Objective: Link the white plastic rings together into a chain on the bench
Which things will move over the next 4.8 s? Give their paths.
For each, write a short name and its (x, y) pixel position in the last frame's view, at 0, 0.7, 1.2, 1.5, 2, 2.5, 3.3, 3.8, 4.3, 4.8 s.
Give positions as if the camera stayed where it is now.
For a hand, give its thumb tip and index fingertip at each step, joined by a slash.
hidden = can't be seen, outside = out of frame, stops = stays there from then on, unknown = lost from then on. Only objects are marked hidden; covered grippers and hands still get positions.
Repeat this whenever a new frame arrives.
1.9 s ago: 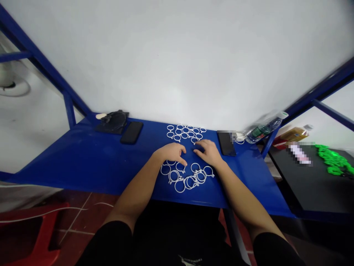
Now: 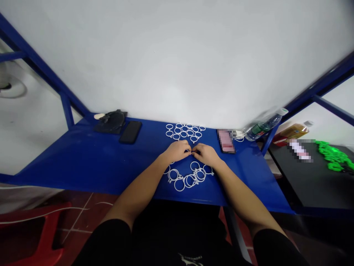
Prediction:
white plastic ring: hidden hidden (189, 147) (190, 143) (185, 137) stops
white plastic ring: (195, 166) (195, 166) (195, 166) (195, 166) (196, 156) (195, 144) (197, 143) (204, 138) (203, 137) (206, 133)
white plastic ring: (171, 160) (171, 160) (171, 160) (171, 160) (171, 160) (171, 160) (171, 160) (171, 160) (171, 160) (181, 150)
left hand: (190, 152)/(191, 152) (193, 147)/(193, 149) (191, 156)/(188, 153) (190, 153)/(189, 148) (189, 151)/(190, 139) (195, 148)/(195, 143) (193, 146)/(195, 145) (190, 147)/(191, 144) (178, 156)/(174, 150) (179, 147)/(179, 151)
right hand: (193, 153)/(192, 152) (193, 149)/(192, 150) (193, 150)/(193, 150) (196, 157)/(196, 155) (198, 152)/(197, 153) (197, 146)/(194, 146) (197, 147)/(199, 149) (205, 143)/(202, 141) (202, 144)/(201, 141) (201, 143)/(202, 136)

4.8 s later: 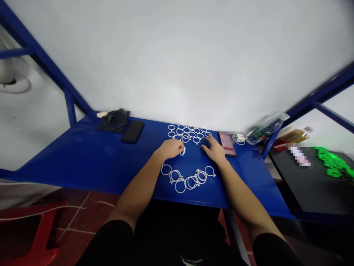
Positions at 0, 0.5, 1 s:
white plastic ring: (183, 151) (192, 147) (194, 146)
left hand: (181, 148)/(181, 152) (194, 146)/(195, 142) (192, 148)/(196, 140)
right hand: (203, 145)/(204, 138) (196, 149)/(193, 148) (197, 149)/(195, 149)

